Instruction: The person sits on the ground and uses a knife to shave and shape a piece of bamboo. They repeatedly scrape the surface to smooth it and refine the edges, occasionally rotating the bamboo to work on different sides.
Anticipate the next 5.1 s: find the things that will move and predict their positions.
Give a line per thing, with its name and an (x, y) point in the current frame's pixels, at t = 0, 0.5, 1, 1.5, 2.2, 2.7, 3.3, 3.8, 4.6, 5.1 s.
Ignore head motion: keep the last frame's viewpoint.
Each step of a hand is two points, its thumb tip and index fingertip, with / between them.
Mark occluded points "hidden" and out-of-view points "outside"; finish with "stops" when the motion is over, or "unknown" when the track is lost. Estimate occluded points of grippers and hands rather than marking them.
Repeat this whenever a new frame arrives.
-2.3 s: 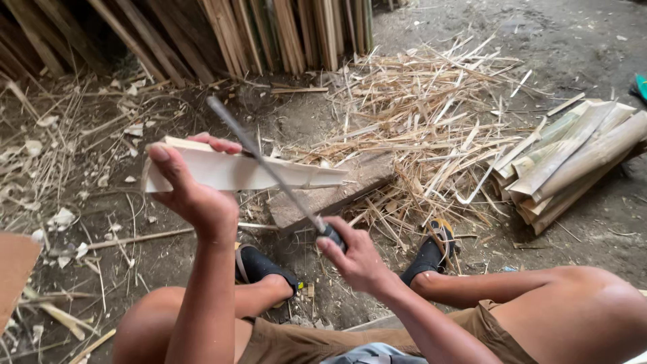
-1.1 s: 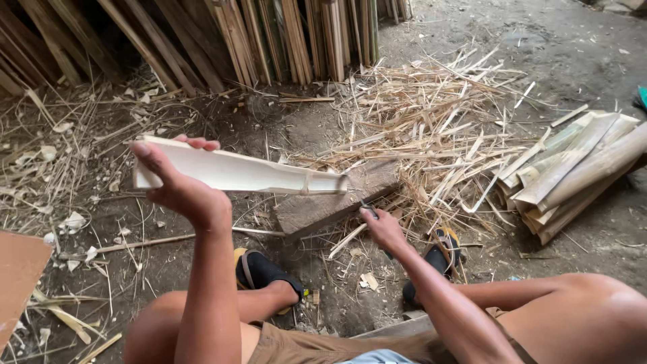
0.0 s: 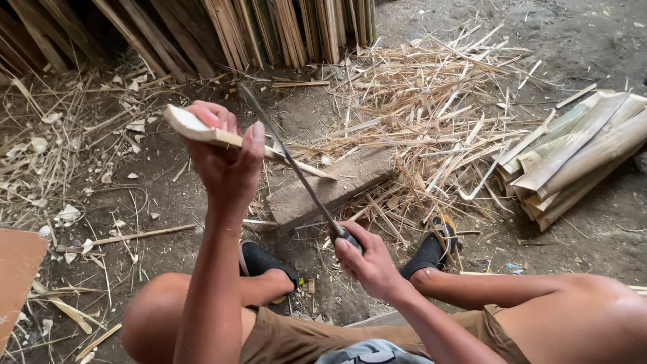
split bamboo piece: (251, 148) (244, 148) (221, 152) (228, 156) (251, 152) (236, 147) (219, 143) (215, 142) (228, 141) (228, 141)
large knife with black and blue handle: (306, 186) (323, 188) (340, 193) (346, 197) (292, 178) (316, 194) (348, 196) (337, 196) (352, 201) (347, 206)
left hand: (259, 131)/(223, 130) (231, 126)/(197, 121) (203, 135)/(175, 129) (212, 132)/(176, 136) (234, 119)/(176, 116) (211, 110)/(145, 104) (182, 103)/(133, 98) (194, 106)/(157, 102) (204, 113)/(157, 104) (272, 145)/(269, 134)
right hand: (341, 244)/(335, 241) (339, 222)/(335, 225) (350, 213)/(353, 226) (357, 215)/(360, 230) (337, 243)/(330, 239) (332, 223)/(329, 226) (355, 214)/(358, 231) (348, 216)/(350, 229) (363, 217)/(363, 231) (350, 237)/(356, 226)

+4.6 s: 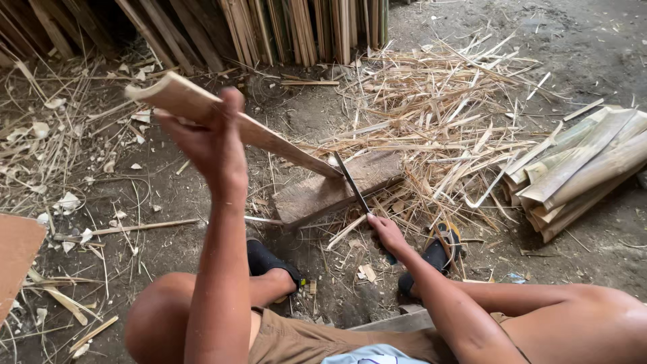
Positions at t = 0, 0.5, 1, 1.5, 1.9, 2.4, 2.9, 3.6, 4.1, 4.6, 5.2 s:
split bamboo piece: (249, 131) (245, 131) (208, 145) (211, 168) (213, 162) (214, 167) (213, 165) (204, 178) (297, 166) (309, 169) (277, 166)
large knife with black and blue handle: (360, 198) (354, 203) (338, 191) (349, 178) (369, 119) (335, 153) (336, 177) (359, 187) (401, 181) (401, 181) (380, 159)
wooden chopping block: (339, 188) (339, 188) (339, 188) (339, 188) (339, 188) (339, 188) (339, 188) (339, 188) (335, 191) (331, 190) (336, 174)
left hand: (228, 101)/(179, 89) (289, 137)/(286, 126) (268, 142)/(266, 141) (265, 150)/(262, 147) (272, 149)/(265, 143) (273, 148)/(264, 138) (270, 150)/(267, 148) (264, 174)/(262, 167) (338, 226)/(315, 184) (307, 214)/(307, 191) (341, 195)/(348, 178)
right hand: (370, 215)/(369, 228) (356, 234)/(363, 224) (343, 224)/(345, 214) (342, 206)/(345, 199) (358, 165)/(366, 165) (346, 199)/(347, 194) (346, 211)/(350, 207) (357, 207)/(361, 216) (393, 196)/(383, 196) (388, 203)/(381, 202) (377, 185)/(364, 187)

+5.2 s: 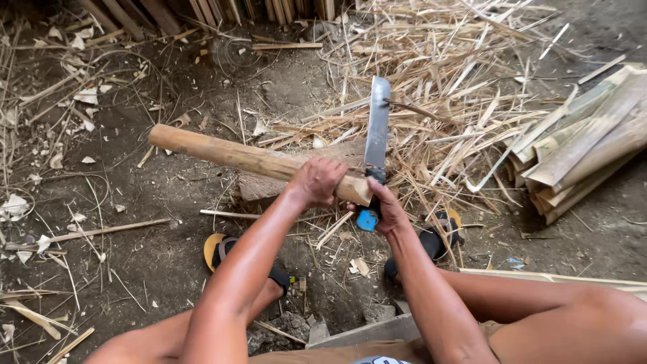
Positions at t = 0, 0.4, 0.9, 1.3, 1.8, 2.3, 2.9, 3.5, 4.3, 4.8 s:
split bamboo piece: (258, 162) (251, 78) (219, 199) (246, 247) (222, 239) (222, 227) (193, 204) (180, 221) (206, 239) (193, 225)
large knife with black and blue handle: (375, 150) (361, 175) (328, 191) (273, 222) (284, 197) (283, 194) (238, 193) (321, 176) (270, 195) (305, 171)
left hand: (332, 189)/(340, 170) (288, 102)/(285, 80) (204, 173)/(165, 151) (212, 239)/(174, 231) (197, 234)/(155, 223) (202, 220)/(157, 204) (178, 205)/(183, 207) (157, 233)/(94, 201) (191, 260)/(154, 231) (163, 236)/(124, 207)
right hand: (372, 181)/(357, 179) (348, 206)/(359, 202) (351, 245)/(357, 228) (318, 286)/(324, 266) (319, 252)/(323, 249) (319, 251)/(324, 248) (304, 246)/(304, 230) (330, 211)/(333, 193) (301, 248)/(306, 237) (318, 218)/(320, 209)

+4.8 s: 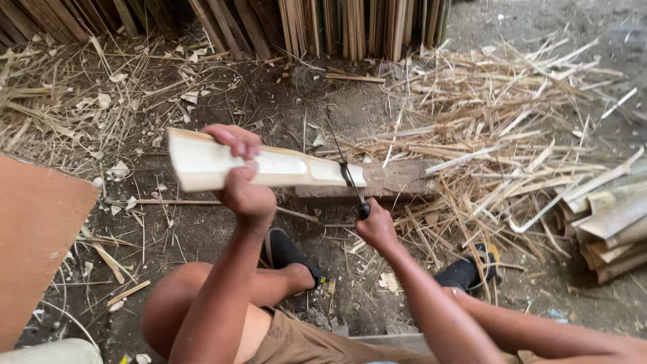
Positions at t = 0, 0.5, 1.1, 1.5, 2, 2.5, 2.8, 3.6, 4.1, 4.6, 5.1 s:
split bamboo piece: (271, 167) (267, 163) (261, 158) (261, 146) (253, 161) (255, 158) (266, 164) (253, 153) (249, 153) (254, 146) (278, 150)
large knife with black and blue handle: (351, 177) (363, 175) (374, 188) (390, 202) (359, 186) (380, 194) (342, 180) (387, 197) (371, 194) (343, 184) (384, 212)
left hand: (250, 170)/(232, 141) (235, 163)/(215, 134) (226, 158)/(208, 128) (214, 128)/(230, 109) (203, 124)/(219, 129) (199, 120)/(212, 127) (244, 141)/(258, 146) (208, 119)/(229, 133) (208, 111)/(220, 117) (213, 102)/(221, 102) (266, 125)/(234, 102)
right hand: (356, 221)/(359, 214) (372, 215)/(376, 207) (386, 229)/(390, 221) (386, 225)/(392, 235) (362, 208)/(365, 221) (382, 208)/(382, 223) (363, 229)/(371, 243) (388, 204)/(394, 223) (372, 206)/(372, 216) (346, 210)/(353, 218) (388, 229)/(387, 245)

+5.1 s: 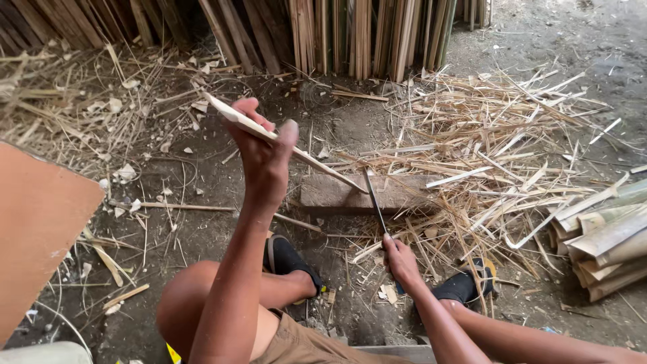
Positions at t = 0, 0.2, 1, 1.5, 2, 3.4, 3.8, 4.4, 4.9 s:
split bamboo piece: (293, 151) (291, 143) (276, 132) (286, 142) (295, 134) (274, 133) (278, 128) (265, 99) (247, 133)
large knife with black and blue handle: (381, 220) (345, 185) (327, 178) (349, 189) (343, 173) (376, 200) (378, 211) (375, 217) (368, 180)
left hand: (285, 126)/(255, 103) (304, 143)/(268, 109) (290, 134)/(262, 112) (279, 127)/(252, 109) (315, 130)/(273, 108) (259, 101)/(199, 92) (268, 100)/(242, 86) (309, 123)/(314, 121) (288, 134)/(294, 137)
right hand: (384, 237)/(382, 254) (370, 236)/(370, 247) (362, 242)/(361, 249) (371, 227)/(371, 236) (365, 227)/(362, 235) (379, 212)/(378, 227) (383, 223)/(380, 237) (377, 243)/(380, 244) (362, 215)/(370, 213)

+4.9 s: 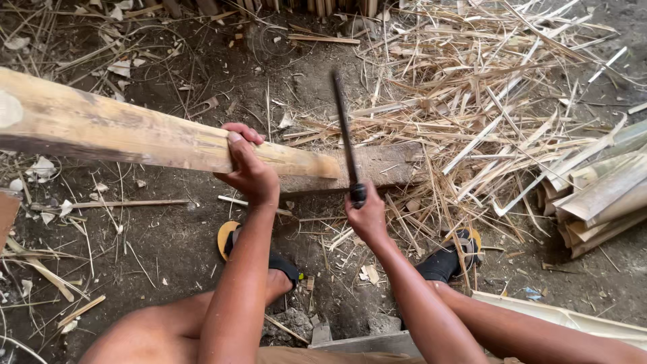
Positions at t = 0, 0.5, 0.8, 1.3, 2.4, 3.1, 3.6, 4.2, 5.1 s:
split bamboo piece: (177, 142) (176, 154) (166, 148) (169, 156) (181, 139) (242, 113) (582, 102) outside outside
large knife with black and blue handle: (350, 157) (403, 104) (340, 149) (346, 165) (352, 152) (356, 152) (377, 149) stops
left hand: (236, 132)/(245, 135) (241, 138)/(248, 142) (250, 138)/(258, 143) (258, 141)/(259, 142) (257, 135)/(259, 135) (272, 102)/(287, 106) (566, 204)/(559, 188) (597, 299)/(591, 284) (623, 252)/(600, 240)
right hand: (346, 197)/(354, 193) (365, 173)/(374, 174) (347, 196)/(348, 186) (350, 200)/(353, 191) (357, 199)/(359, 197) (371, 216)/(381, 161) (542, 262)/(587, 241) (602, 296)/(622, 313) (522, 311)/(545, 307)

